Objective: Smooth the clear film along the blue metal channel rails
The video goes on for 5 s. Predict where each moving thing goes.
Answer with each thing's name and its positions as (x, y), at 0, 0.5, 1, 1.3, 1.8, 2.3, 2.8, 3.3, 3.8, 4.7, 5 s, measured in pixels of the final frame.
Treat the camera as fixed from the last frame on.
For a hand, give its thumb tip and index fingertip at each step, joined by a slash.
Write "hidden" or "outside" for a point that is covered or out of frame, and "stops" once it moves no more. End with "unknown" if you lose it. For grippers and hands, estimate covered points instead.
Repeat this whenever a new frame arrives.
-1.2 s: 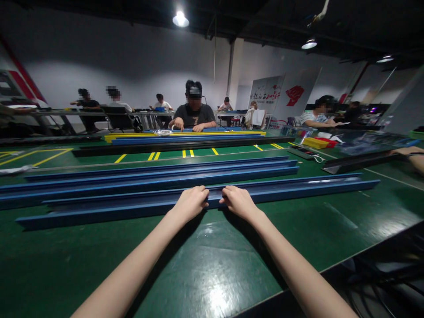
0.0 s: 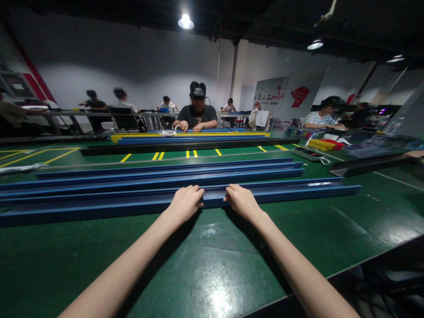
blue metal channel rail: (182, 201) (170, 201) (166, 201) (163, 197) (167, 192) (171, 187) (170, 185) (164, 185) stops
left hand: (200, 203)/(201, 199) (188, 202)/(188, 201) (181, 194)/(179, 191) (174, 186)/(174, 183) (172, 183)/(171, 182) (168, 179)/(168, 177) (167, 178)/(166, 177) (184, 162)/(183, 160) (197, 163)/(195, 159) (197, 155)/(192, 162) (194, 154)/(188, 162)
right hand: (227, 197)/(228, 198) (227, 197)/(230, 194) (235, 188)/(237, 188) (233, 184)/(232, 176) (229, 179)/(232, 179) (223, 174)/(226, 175) (220, 173)/(223, 174) (218, 164)/(220, 165) (205, 163)/(206, 160) (201, 156)/(209, 162) (202, 155)/(211, 162)

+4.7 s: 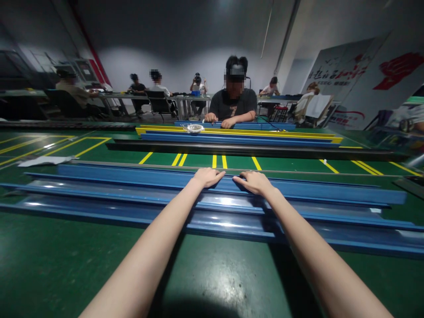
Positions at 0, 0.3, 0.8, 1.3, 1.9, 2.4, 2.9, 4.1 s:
blue metal channel rail: (200, 182) (200, 180) (193, 169) (170, 227) (177, 256) (175, 256) (154, 263) (125, 274)
left hand: (226, 172)/(219, 177) (223, 170)/(214, 176) (218, 158)/(210, 163) (199, 221)/(192, 213) (177, 255)/(178, 237) (177, 256)/(179, 237) (212, 256)/(209, 242) (277, 280)/(258, 256)
right hand: (233, 177)/(242, 181) (233, 175)/(245, 182) (241, 160)/(249, 168) (240, 228)/(250, 221) (216, 265)/(225, 256) (215, 266)/(223, 258) (227, 268)/(234, 256) (291, 257)/(291, 260)

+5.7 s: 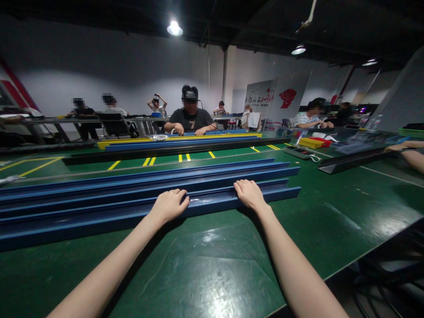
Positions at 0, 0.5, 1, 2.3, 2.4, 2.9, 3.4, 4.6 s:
blue metal channel rail: (116, 221) (97, 224) (91, 225) (55, 228) (55, 229) (56, 228) (56, 228) (47, 229)
clear plastic film strip: (204, 247) (204, 247) (204, 247) (204, 247) (204, 247) (201, 248) (203, 226) (201, 199)
left hand: (187, 197)/(186, 195) (207, 192)/(206, 192) (207, 193)/(203, 195) (188, 195)/(186, 196) (188, 195)/(186, 196) (188, 195)/(186, 195) (189, 195)/(187, 196) (189, 193)/(193, 193)
right hand: (235, 184)/(236, 190) (222, 185)/(224, 192) (222, 186)/(225, 190) (202, 231)/(209, 219) (205, 245)/(207, 226) (204, 245)/(206, 235) (215, 212)/(211, 216) (222, 183)/(220, 173)

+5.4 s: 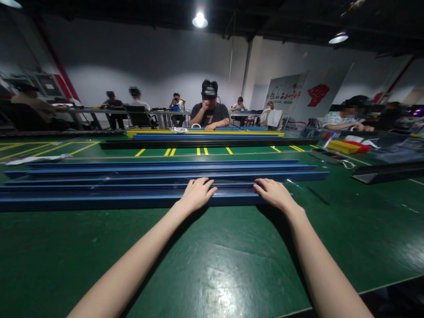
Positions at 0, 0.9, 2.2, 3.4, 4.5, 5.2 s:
blue metal channel rail: (91, 200) (98, 200) (115, 202) (113, 202) stops
left hand: (215, 188)/(214, 182) (213, 188)/(212, 184) (210, 191)/(208, 187) (224, 197)/(219, 193) (230, 200)/(227, 191) (228, 202)/(226, 194)
right hand: (254, 185)/(254, 182) (253, 184)/(254, 187) (262, 182)/(262, 184) (263, 181)/(267, 189) (259, 182)/(261, 190) (260, 181)/(262, 190)

